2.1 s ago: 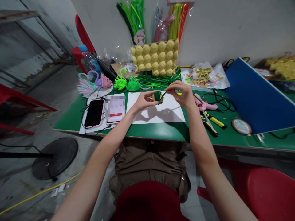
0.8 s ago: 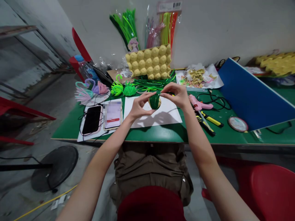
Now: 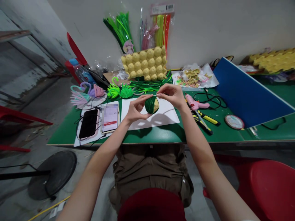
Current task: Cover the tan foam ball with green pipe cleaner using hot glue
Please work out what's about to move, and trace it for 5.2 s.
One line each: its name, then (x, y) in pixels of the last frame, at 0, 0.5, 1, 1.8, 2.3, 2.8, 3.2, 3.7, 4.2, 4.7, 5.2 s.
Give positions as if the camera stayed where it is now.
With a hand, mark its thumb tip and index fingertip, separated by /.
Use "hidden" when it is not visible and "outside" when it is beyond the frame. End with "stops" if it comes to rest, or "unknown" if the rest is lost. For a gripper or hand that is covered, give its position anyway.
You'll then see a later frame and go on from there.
tan foam ball partly wrapped in green: (152, 105) (148, 103) (148, 101) (148, 98) stops
dark green pipe cleaner: (156, 96) (155, 95) (161, 106) (157, 107) stops
left hand: (153, 116)/(153, 96) (148, 114)/(151, 93) (149, 112)/(149, 92) (151, 107)/(148, 91) stops
right hand: (156, 99)/(158, 95) (155, 98)/(158, 92) (154, 100)/(157, 93) (152, 97)/(151, 99) (151, 98)/(150, 99) (150, 97)/(150, 99) stops

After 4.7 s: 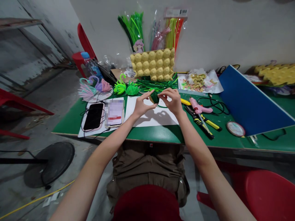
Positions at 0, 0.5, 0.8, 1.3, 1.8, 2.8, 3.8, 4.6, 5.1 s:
right hand: (157, 95)/(156, 97) (157, 95)/(157, 98) (162, 90)/(162, 92) (157, 91)/(159, 101) (155, 104)/(153, 96) (154, 105)/(153, 92) (160, 95)/(160, 96) (160, 94)/(160, 95) (165, 90)/(162, 93)

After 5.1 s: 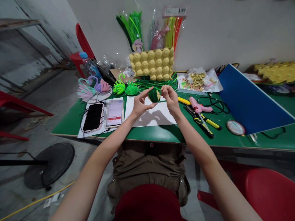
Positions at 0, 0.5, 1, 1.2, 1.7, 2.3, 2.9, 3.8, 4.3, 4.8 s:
tan foam ball partly wrapped in green: (154, 95) (152, 93) (152, 93) (147, 89) (140, 84) (151, 91) (157, 97) (159, 94) (157, 95) (156, 96)
dark green pipe cleaner: (162, 101) (160, 101) (163, 100) (160, 99) (156, 90) (158, 84) (156, 85) (153, 88) (149, 85) (146, 69)
left hand: (157, 104)/(153, 87) (155, 103)/(150, 85) (155, 102)/(151, 86) (151, 97)/(144, 82) (145, 93)/(137, 76) (155, 100)/(151, 83) (157, 105)/(158, 89) (154, 98)/(157, 89) (152, 93)/(147, 93) (152, 91)/(159, 98)
right hand: (164, 89)/(161, 93) (158, 92)/(158, 94) (174, 83)/(170, 89) (178, 81)/(176, 85) (171, 99)/(168, 98) (165, 89)/(163, 89) (156, 103)/(155, 94) (156, 99)/(158, 88) (154, 100)/(154, 89) (154, 102)/(154, 90)

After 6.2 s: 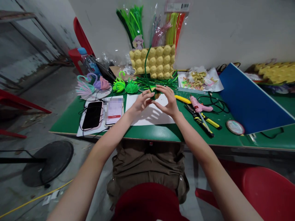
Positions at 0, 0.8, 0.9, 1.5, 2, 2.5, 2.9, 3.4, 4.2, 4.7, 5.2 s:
dark green pipe cleaner: (146, 63) (170, 64) (171, 64) (161, 66) (177, 75) (178, 77) (174, 114) (162, 124) (171, 123) (173, 121) (176, 121)
pink hot glue gun: (199, 106) (199, 106) (199, 106) (199, 106) (199, 106) (199, 106) (199, 106) (198, 106) (205, 90) (180, 102) (178, 103)
left hand: (155, 93)/(154, 92) (162, 104)/(155, 93) (162, 104)/(154, 93) (160, 105)/(154, 93) (159, 103)/(153, 89) (158, 102)/(152, 90) (153, 101)/(150, 85) (154, 103)/(152, 86) stops
right hand: (154, 101)/(153, 90) (158, 94)/(160, 96) (158, 94)/(160, 96) (156, 96)/(157, 99) (157, 97)/(157, 98) (157, 97)/(158, 98) (185, 102)/(181, 93) (203, 110)/(198, 104) (197, 98)/(195, 99) (174, 107)/(173, 108) (174, 109)/(175, 109)

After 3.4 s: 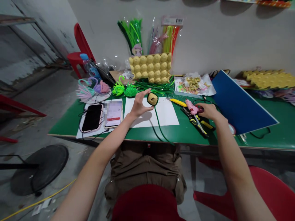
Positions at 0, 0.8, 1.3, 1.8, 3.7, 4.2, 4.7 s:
tan foam ball partly wrapped in green: (153, 99) (153, 99) (152, 99) (152, 99) (156, 103) stops
dark green pipe cleaner: (159, 126) (168, 125) (170, 123) (173, 123) (160, 131) stops
pink hot glue gun: (193, 109) (198, 94) (175, 105) (174, 105) (178, 103) stops
left hand: (152, 106)/(151, 90) (153, 106)/(150, 90) (153, 106)/(149, 90) (154, 106)/(150, 91) (154, 110)/(156, 93) stops
right hand: (198, 113)/(194, 107) (192, 101)/(190, 102) (171, 110)/(170, 110) (171, 111)/(172, 112) (172, 108)/(169, 103) (172, 109)/(169, 105) (171, 109)/(169, 106)

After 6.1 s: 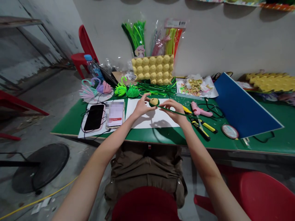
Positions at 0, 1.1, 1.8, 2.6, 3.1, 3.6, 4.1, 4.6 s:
tan foam ball partly wrapped in green: (154, 103) (158, 104) (159, 107) (162, 113) (162, 114) (162, 115) (157, 102) (157, 102)
dark green pipe cleaner: (173, 111) (165, 99) (165, 100) (168, 104) (167, 104) (164, 98) (154, 92) (158, 94)
left hand: (156, 108)/(151, 95) (158, 111)/(158, 95) (159, 115)/(160, 99) (160, 120)/(163, 102) (160, 121)/(162, 104) (160, 123)/(167, 109) (158, 109)/(156, 95) (158, 108)/(155, 95)
right hand: (159, 109)/(158, 108) (162, 98)/(166, 101) (162, 100)/(164, 101) (161, 104)/(162, 103) (164, 102)/(166, 103) (160, 106)/(162, 106) (161, 100)/(162, 100) (160, 103)/(161, 101)

